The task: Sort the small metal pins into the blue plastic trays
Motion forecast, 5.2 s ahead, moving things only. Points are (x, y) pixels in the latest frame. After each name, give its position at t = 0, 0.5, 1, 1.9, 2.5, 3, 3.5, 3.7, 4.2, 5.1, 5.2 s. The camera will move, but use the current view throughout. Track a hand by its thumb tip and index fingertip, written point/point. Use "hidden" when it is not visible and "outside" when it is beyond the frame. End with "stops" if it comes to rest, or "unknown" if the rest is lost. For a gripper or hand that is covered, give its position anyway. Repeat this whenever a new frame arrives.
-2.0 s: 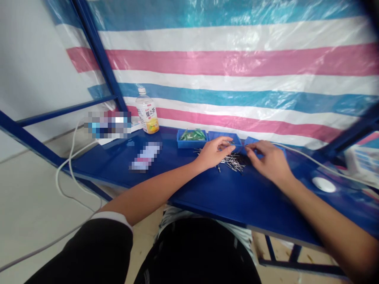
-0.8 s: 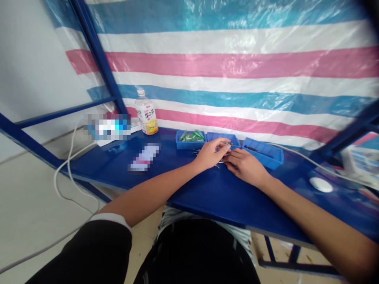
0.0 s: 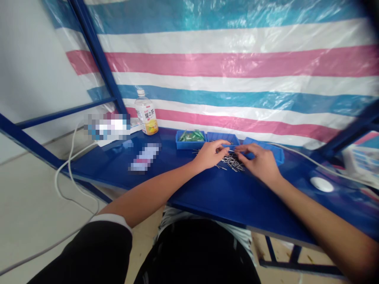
small metal pin: (232, 150) (232, 153) (236, 153) (230, 151) (237, 140) hidden hidden hidden hidden hidden hidden
small metal pin: hidden hidden hidden hidden hidden hidden (225, 158) (233, 147) (234, 152) (231, 149) (231, 149)
left hand: (230, 150)/(232, 145) (230, 154)/(232, 154) (233, 154)/(236, 147) (233, 156)/(225, 148) (225, 143)/(224, 138) (221, 140)/(222, 137) (223, 142)/(225, 139) (229, 144)/(229, 146) (234, 151)/(237, 150) (233, 153)/(233, 139) (233, 153)/(233, 138)
right hand: (239, 153)/(235, 150) (236, 156)/(234, 151) (240, 155)/(237, 148) (236, 155)/(232, 153) (238, 146)/(236, 151) (229, 162)/(227, 159) (230, 162)/(228, 161) (237, 153)/(237, 151) (234, 154)/(236, 151) (232, 157)/(229, 159) (232, 157)/(230, 159)

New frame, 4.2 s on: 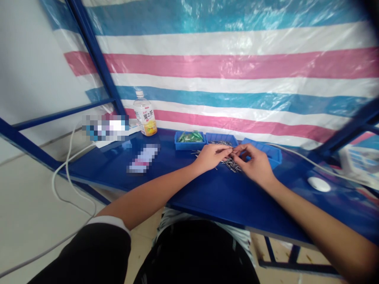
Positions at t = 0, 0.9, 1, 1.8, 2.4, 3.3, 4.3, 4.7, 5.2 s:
small metal pin: (232, 152) (230, 149) (230, 149) (237, 141) hidden hidden hidden hidden hidden
left hand: (232, 151)/(235, 151) (231, 154)/(231, 139) (232, 154)/(232, 139) (223, 144)/(224, 137) (224, 145)/(225, 140) (232, 154)/(231, 150) (228, 154)/(229, 151) (229, 157)/(228, 151) (232, 156)/(230, 141)
right hand: (232, 154)/(234, 152) (230, 158)/(228, 159) (230, 157)/(228, 160) (239, 145)/(238, 151) (234, 158)/(230, 156) (232, 156)/(233, 150) (231, 156)/(231, 154) (232, 155)/(231, 155) (239, 152)/(238, 153)

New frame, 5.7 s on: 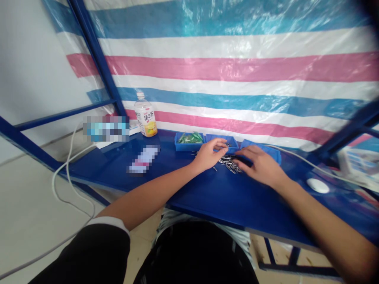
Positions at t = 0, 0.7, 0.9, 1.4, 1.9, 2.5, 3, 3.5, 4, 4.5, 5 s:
small metal pin: hidden hidden (226, 157) (230, 153) (228, 153) (229, 155) (232, 155) (231, 155) (228, 155) (227, 150) (232, 148)
left hand: (228, 150)/(228, 142) (228, 150)/(228, 143) (228, 150)/(228, 144) (228, 155)/(233, 152) (228, 154)/(229, 150) (229, 157)/(227, 151) (231, 157)/(231, 150) (230, 156)/(233, 152) (228, 156)/(224, 153) (230, 156)/(225, 150) (231, 156)/(230, 147)
right hand: (238, 161)/(235, 155) (229, 162)/(225, 161) (231, 160)/(228, 158) (233, 155)/(233, 154) (231, 157)/(231, 154) (232, 158)/(233, 158) (233, 160)/(232, 153) (231, 159)/(232, 156) (232, 158)/(230, 153) (232, 158)/(229, 160) (233, 155)/(232, 160)

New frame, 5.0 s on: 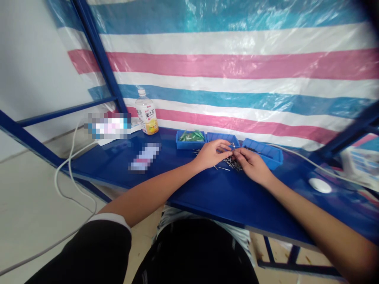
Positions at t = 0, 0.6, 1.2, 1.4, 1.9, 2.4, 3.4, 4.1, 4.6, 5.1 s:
left hand: (232, 155)/(232, 146) (234, 166)/(231, 167) (233, 175)/(231, 174) (231, 173)/(230, 173) (232, 163)/(230, 165) (233, 152)/(233, 152) (231, 156)/(234, 146) (231, 154)/(233, 150) (231, 156)/(226, 150) (231, 155)/(229, 142)
right hand: (235, 153)/(233, 159) (237, 144)/(234, 151) (235, 159)/(231, 158) (236, 159)/(231, 158) (237, 155)/(235, 149) (233, 154)/(237, 149) (232, 159)/(234, 154) (232, 157)/(233, 154) (233, 156)/(231, 154) (232, 156)/(232, 161)

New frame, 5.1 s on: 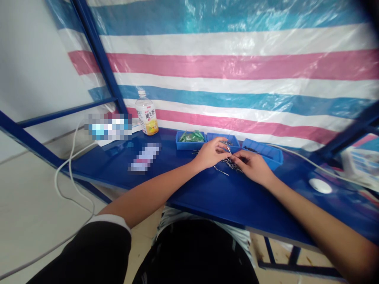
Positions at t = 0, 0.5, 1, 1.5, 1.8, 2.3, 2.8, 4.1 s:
small metal pin: (229, 150) (237, 141) hidden hidden hidden hidden hidden hidden
left hand: (230, 156)/(229, 142) (227, 158)/(228, 159) (225, 157)/(227, 158) (226, 157)/(227, 158) (226, 157)/(227, 159) (226, 157)/(228, 158) (229, 157)/(233, 151) (231, 154)/(233, 154)
right hand: (232, 157)/(232, 161) (240, 144)/(237, 150) (238, 159)/(232, 157) (237, 160)/(230, 157) (239, 160)/(231, 155) (239, 156)/(232, 146) (236, 154)/(234, 145) (232, 158)/(233, 150)

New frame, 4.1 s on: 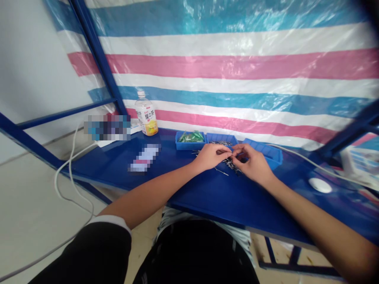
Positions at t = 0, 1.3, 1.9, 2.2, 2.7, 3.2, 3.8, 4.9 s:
small metal pin: (232, 153) (229, 151) (230, 153) (230, 152) (241, 148) hidden hidden hidden
left hand: (231, 154)/(233, 154) (226, 148)/(221, 141) (229, 155)/(228, 148) (231, 156)/(231, 145) (228, 151)/(229, 144) (228, 151)/(229, 145) (229, 151)/(230, 145) (229, 153)/(230, 149)
right hand: (232, 157)/(233, 150) (233, 154)/(232, 154) (232, 158)/(231, 157) (231, 157)/(230, 158) (245, 147)/(244, 152) (237, 159)/(230, 158) (237, 159)/(231, 157) (240, 157)/(234, 150)

